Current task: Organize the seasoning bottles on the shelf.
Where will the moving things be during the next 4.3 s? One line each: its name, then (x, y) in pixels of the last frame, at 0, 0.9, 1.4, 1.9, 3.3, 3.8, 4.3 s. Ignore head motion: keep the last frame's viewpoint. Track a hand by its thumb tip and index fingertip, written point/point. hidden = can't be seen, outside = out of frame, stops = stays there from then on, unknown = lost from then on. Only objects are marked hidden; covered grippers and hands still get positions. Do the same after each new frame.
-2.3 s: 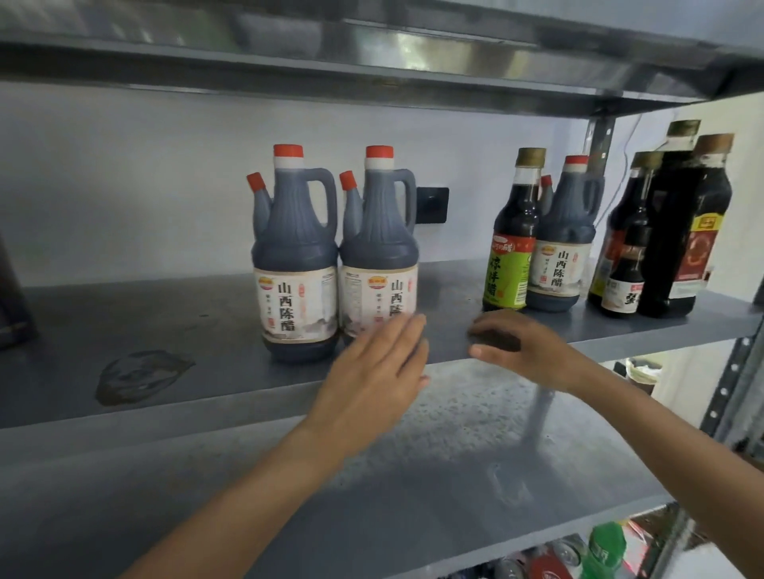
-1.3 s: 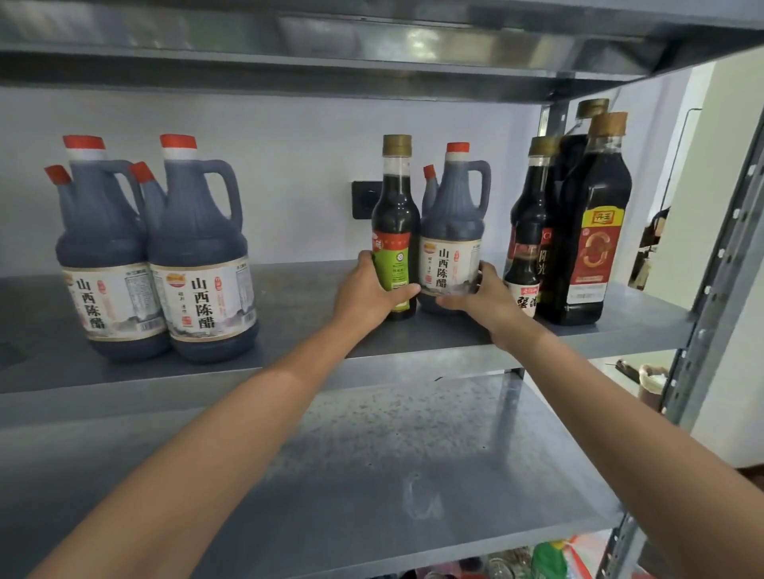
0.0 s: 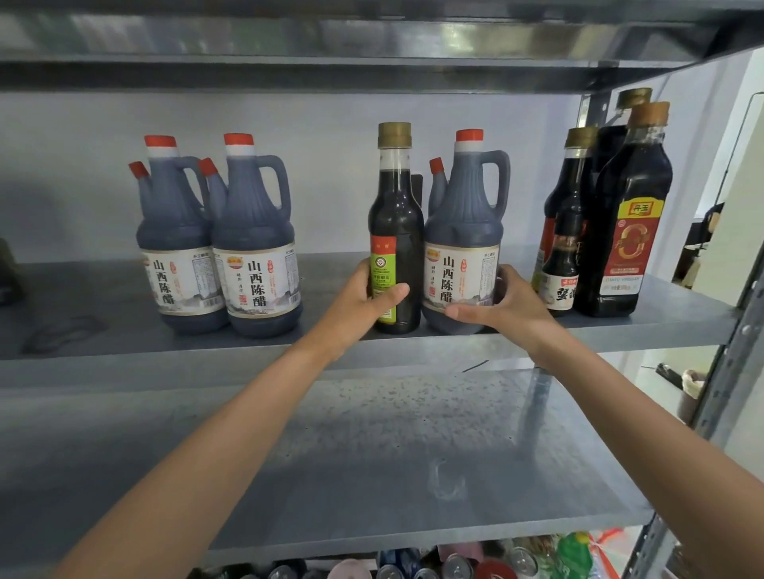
green-label vinegar bottle: (395, 235) (362, 236) (348, 237) (333, 235) stops
red-capped vinegar jug: (462, 239) (427, 240) (424, 239) (408, 240) (400, 238) stops
left hand: (409, 286)/(396, 257) (387, 316)/(352, 282) (374, 308)/(326, 277) (359, 303)/(308, 273) (367, 319)/(311, 282) (425, 380)/(414, 340) (579, 291)/(543, 274)
right hand: (444, 308)/(474, 270) (409, 309)/(446, 272) (404, 309)/(446, 271) (394, 312)/(426, 274) (395, 308)/(400, 278) (504, 368)/(508, 331) (604, 308)/(627, 260)

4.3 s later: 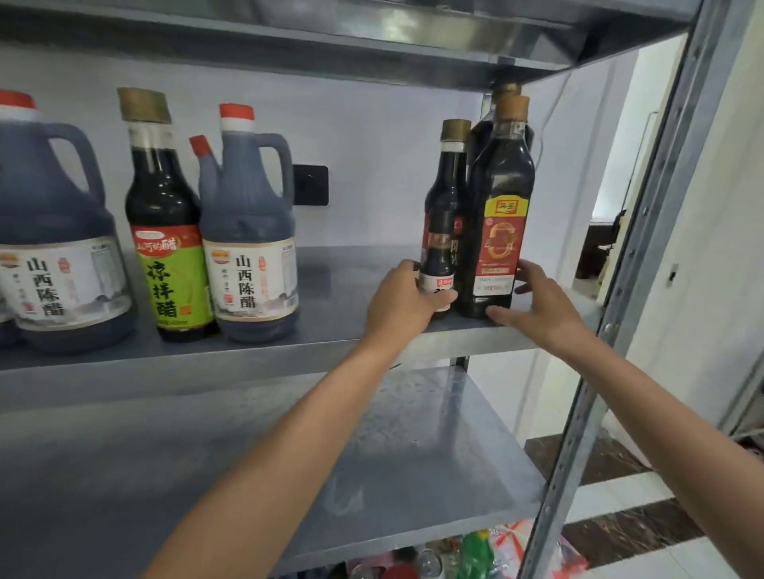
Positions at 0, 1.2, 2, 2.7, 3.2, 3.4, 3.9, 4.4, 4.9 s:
small black-capped bottle: (438, 265) (341, 275) (333, 268) stops
square bottle with dark red label: (498, 215) (429, 213) (384, 212) stops
CUCU bottle with red and yellow label: (445, 205) (445, 205) (445, 205) (445, 205) (445, 205) (447, 215) (442, 217) (451, 220) (451, 219)
large bottle with white and blue label: (481, 149) (481, 149) (481, 149) (481, 149) (481, 149) (499, 194) (501, 194) (516, 197) (520, 199)
left hand: (455, 291)/(425, 273) (355, 301)/(325, 267) (329, 335)/(310, 313) (346, 326)/(305, 287) (433, 340)/(432, 313) (471, 279)/(430, 228) (459, 281)/(428, 259) (473, 291)/(432, 266) (471, 296)/(434, 269)
right hand: (483, 309)/(506, 259) (410, 310)/(432, 274) (374, 314)/(395, 277) (376, 312)/(391, 276) (490, 282)/(522, 261) (472, 278)/(502, 247) (469, 279)/(497, 249) (490, 290)/(509, 255) (485, 293)/(502, 255)

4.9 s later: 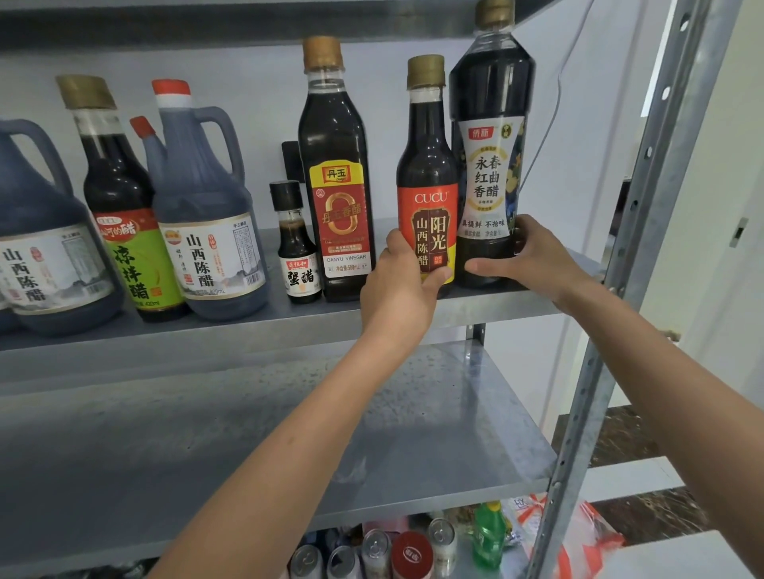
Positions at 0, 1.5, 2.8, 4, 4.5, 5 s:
left hand: (445, 264)/(406, 238) (442, 284)/(408, 239) (435, 280)/(397, 240) (312, 302)/(348, 274) (195, 312)/(238, 279) (171, 317)/(211, 281)
right hand: (463, 260)/(488, 218) (474, 298)/(480, 221) (468, 283)/(476, 214) (385, 245)/(362, 269) (279, 260)/(256, 285) (225, 256)/(217, 281)

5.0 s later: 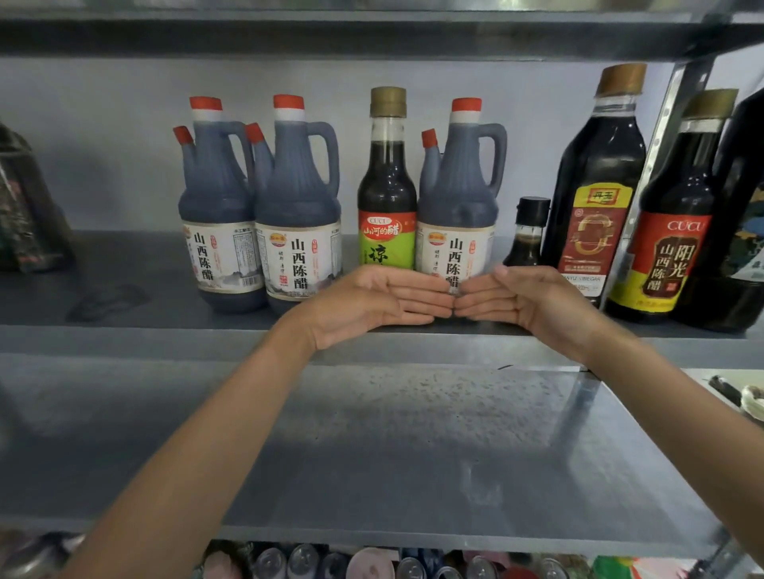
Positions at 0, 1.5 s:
left hand: (408, 320)/(443, 290) (325, 387)/(342, 322)
right hand: (491, 270)/(458, 291) (427, 377)/(413, 331)

